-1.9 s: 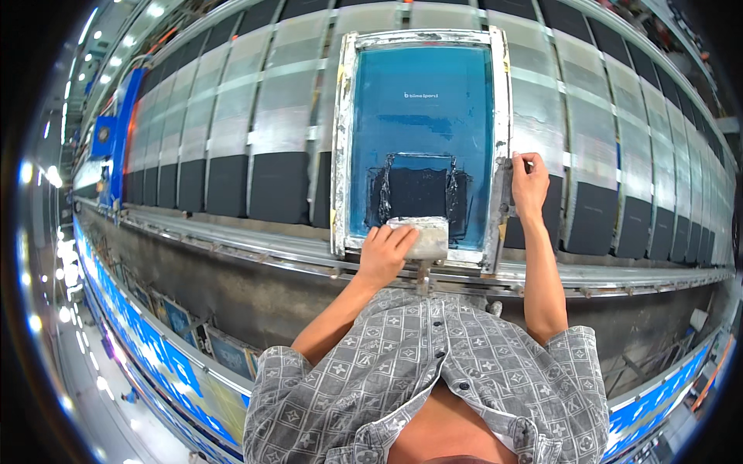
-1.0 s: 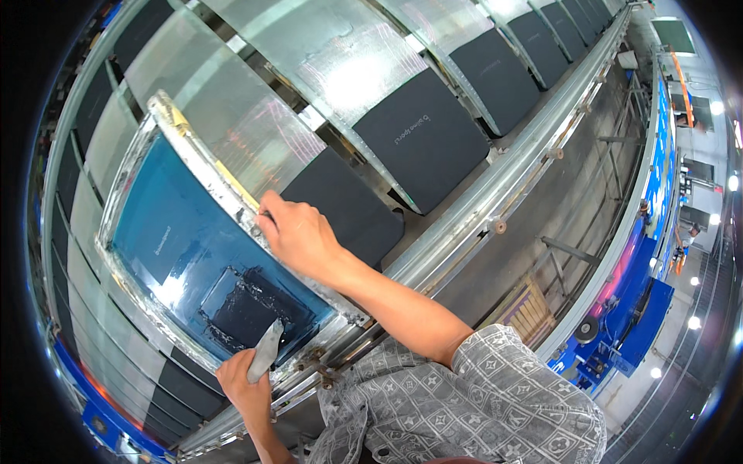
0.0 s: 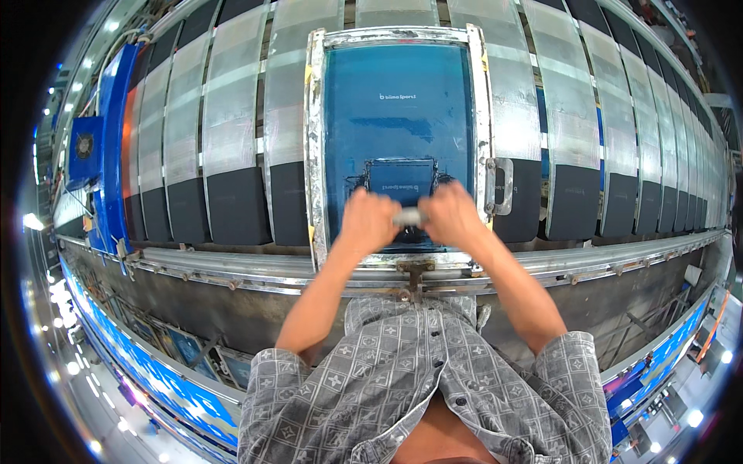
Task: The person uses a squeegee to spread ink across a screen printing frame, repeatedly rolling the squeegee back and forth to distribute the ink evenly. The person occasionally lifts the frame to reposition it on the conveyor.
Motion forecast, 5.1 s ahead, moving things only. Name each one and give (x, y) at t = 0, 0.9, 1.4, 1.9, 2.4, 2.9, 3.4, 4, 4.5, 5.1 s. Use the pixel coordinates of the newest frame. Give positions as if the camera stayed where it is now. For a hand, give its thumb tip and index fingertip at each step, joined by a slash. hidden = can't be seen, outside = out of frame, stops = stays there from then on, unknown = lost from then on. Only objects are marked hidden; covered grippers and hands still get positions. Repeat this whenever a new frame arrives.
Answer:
metal screen printing frame with blue mesh: (399, 144) (399, 144) (399, 144) (400, 143) (404, 137) (476, 129) (482, 192) (302, 430) (300, 448) (297, 446)
small metal-handled squeegee: (405, 217) (409, 219) (410, 157) (417, 232) (411, 205) (421, 223) (350, 324) (352, 454) (363, 462) outside
left hand: (396, 228)/(394, 217) (397, 233)/(393, 220) (400, 173)/(396, 162) (400, 238)/(400, 228) (388, 217)/(406, 201) (435, 240)/(394, 221) (358, 347)/(345, 309) outside/(348, 450) outside/(358, 457) outside/(353, 461)
right hand: (425, 219)/(428, 214) (425, 226)/(432, 219) (425, 170)/(430, 160) (512, 146)/(520, 148) (513, 146)/(515, 151) (607, 175)/(603, 177) (616, 236)/(606, 234) (318, 420)/(313, 409) (301, 439)/(291, 431) (305, 435)/(300, 427)

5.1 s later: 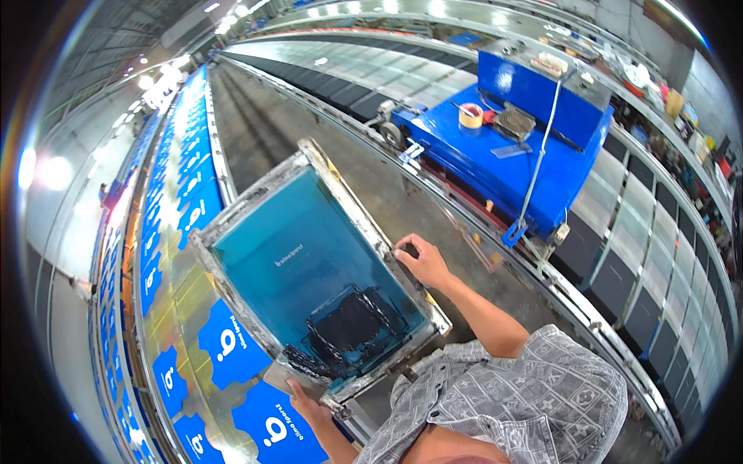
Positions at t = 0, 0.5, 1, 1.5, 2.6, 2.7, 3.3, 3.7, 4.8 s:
metal screen printing frame with blue mesh: (316, 282) (323, 245) (302, 206) (319, 157) (443, 121) (451, 125) (456, 148) stops
small metal-handled squeegee: (297, 376) (287, 330) (273, 289) (273, 232) (393, 120) (401, 126) (419, 142) (432, 160) (428, 156)
left hand: (288, 382)/(296, 373) (279, 331)/(286, 329) (265, 288)/(271, 289) (264, 228)/(266, 234) (385, 113)/(395, 118) (393, 119)/(402, 124) (413, 141)/(415, 141) (427, 152)/(434, 156) (422, 161)/(419, 157)
right hand: (397, 252)/(400, 245) (403, 235)/(408, 229) (367, 185)/(371, 183) (379, 145)/(382, 144) (487, 133)/(491, 138) (494, 137)/(498, 142) (490, 168)/(494, 173) (481, 165)/(486, 170) (486, 168)/(487, 171)

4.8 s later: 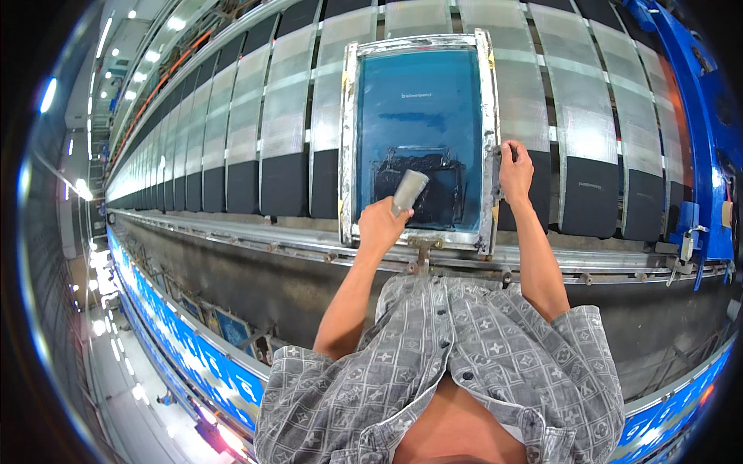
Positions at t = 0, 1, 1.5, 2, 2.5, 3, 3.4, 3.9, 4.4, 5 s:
metal screen printing frame with blue mesh: (419, 139) (417, 139) (417, 139) (417, 139) (417, 139) (421, 143) (353, 141) (353, 144) (339, 144) (339, 144)
small metal-handled squeegee: (406, 195) (421, 211) (420, 196) (423, 146) (418, 197) (410, 219) (337, 208) (338, 173) (340, 208) (340, 202)
left hand: (407, 214)/(395, 210) (409, 215)/(411, 206) (410, 201)/(408, 192) (414, 155)/(409, 146) (408, 204)/(404, 196) (392, 228)/(406, 213) (324, 218)/(330, 203) (331, 183)/(326, 173) (333, 211)/(327, 207) (332, 204)/(328, 199)
right hand: (507, 143)/(507, 142) (436, 216)/(437, 205) (438, 202)/(439, 192) (434, 155)/(442, 147) (433, 197)/(444, 177) (509, 137)/(514, 145) (426, 139)/(432, 146) (418, 145)/(431, 146) (351, 216)/(353, 207) (350, 207)/(352, 198)

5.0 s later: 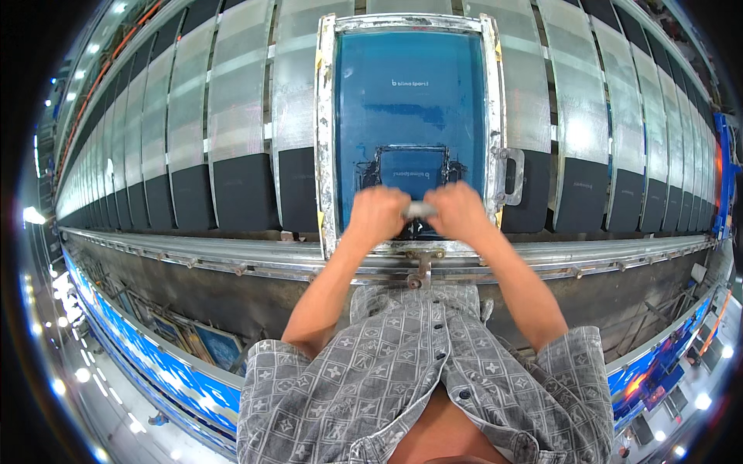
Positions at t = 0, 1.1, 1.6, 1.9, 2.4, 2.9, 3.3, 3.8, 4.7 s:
metal screen printing frame with blue mesh: (411, 133) (411, 129) (335, 133) (318, 135) (303, 141) stops
small metal-handled squeegee: (417, 210) (419, 151) (337, 224) (321, 215) (309, 144) (314, 162) (321, 218) (317, 158) (294, 237)
left hand: (405, 212)/(401, 207) (409, 161)/(403, 149) (318, 233)/(326, 218) (306, 225)/(308, 213) (302, 158)/(293, 149) (304, 173)/(295, 164) (312, 228)/(304, 220) (309, 171)/(302, 163) (281, 244)/(286, 235)
right hand: (429, 215)/(432, 203) (515, 138)/(519, 141) (441, 132)/(446, 139) (416, 129)/(425, 136) (314, 157)/(326, 142) (324, 171)/(329, 159) (329, 227)/(334, 214) (326, 170)/(330, 156) (401, 130)/(409, 138)

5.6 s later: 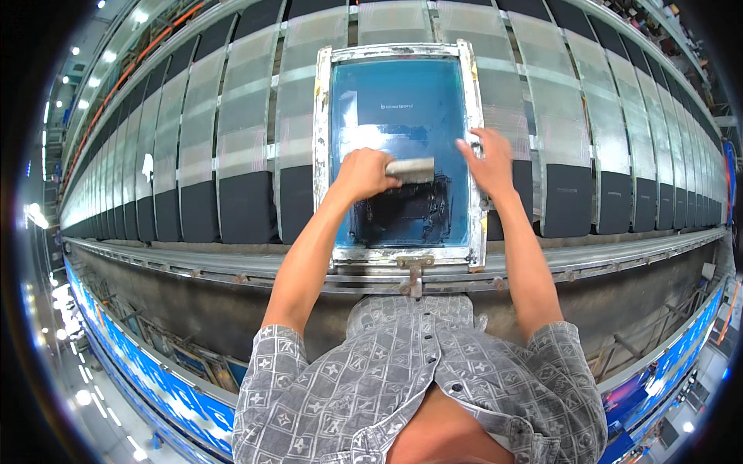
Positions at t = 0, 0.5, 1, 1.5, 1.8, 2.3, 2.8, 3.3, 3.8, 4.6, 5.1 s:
metal screen printing frame with blue mesh: (399, 151) (399, 151) (399, 151) (399, 151) (399, 151) (398, 151) (326, 154) (308, 156) stops
small metal-handled squeegee: (405, 171) (407, 220) (411, 229) (408, 167) (412, 211) (402, 240) (325, 224) (313, 182) (316, 217) (313, 175) (318, 207)
left hand: (398, 184)/(388, 170) (400, 229)/(395, 220) (405, 236)/(400, 226) (402, 180)/(395, 169) (401, 222)/(393, 212) (382, 252)/(398, 234) (310, 232)/(311, 221) (305, 194)/(301, 183) (310, 226)/(307, 216) (306, 186)/(304, 177) (314, 217)/(308, 208)
right hand: (460, 143)/(470, 138) (418, 231)/(422, 220) (420, 237)/(424, 225) (417, 180)/(421, 166) (438, 202)/(445, 180) (496, 142)/(496, 152) (410, 149)/(410, 157) (327, 161)/(338, 149) (324, 226)/(328, 216) (320, 184)/(325, 172) (323, 216)/(330, 205)

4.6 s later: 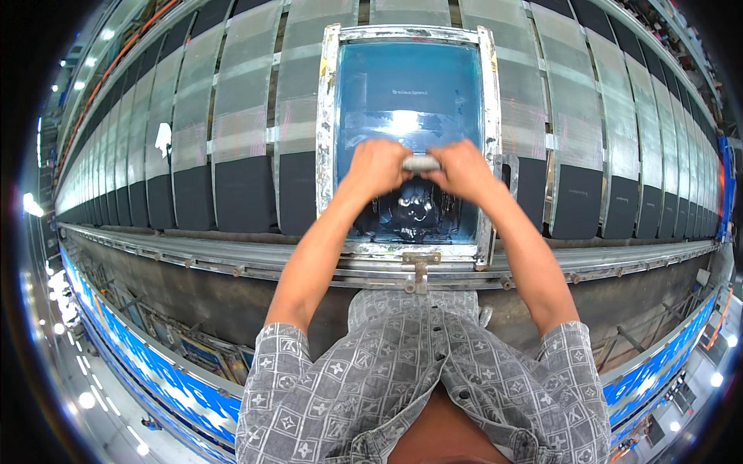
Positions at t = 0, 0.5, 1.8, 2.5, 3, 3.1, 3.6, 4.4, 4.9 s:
metal screen printing frame with blue mesh: (410, 140) (410, 140) (322, 141) (309, 143) (309, 143) (309, 143) (309, 143) (321, 142) (244, 149)
small metal-handled squeegee: (418, 164) (418, 199) (322, 223) (316, 204) (319, 170) (318, 212) (316, 144) (313, 188) (242, 220)
left hand: (407, 174)/(405, 164) (410, 209)/(404, 199) (307, 229)/(310, 219) (309, 212)/(304, 204) (312, 181)/(306, 173) (311, 221)/(307, 212) (309, 157)/(306, 146) (296, 201)/(305, 185) (233, 227)/(232, 216)
right hand: (426, 174)/(433, 162) (426, 209)/(434, 198) (417, 142)/(421, 148) (328, 210)/(330, 198) (330, 178)/(333, 166) (329, 221)/(333, 209) (326, 153)/(332, 142) (419, 142)/(422, 149) (317, 144)/(324, 152)

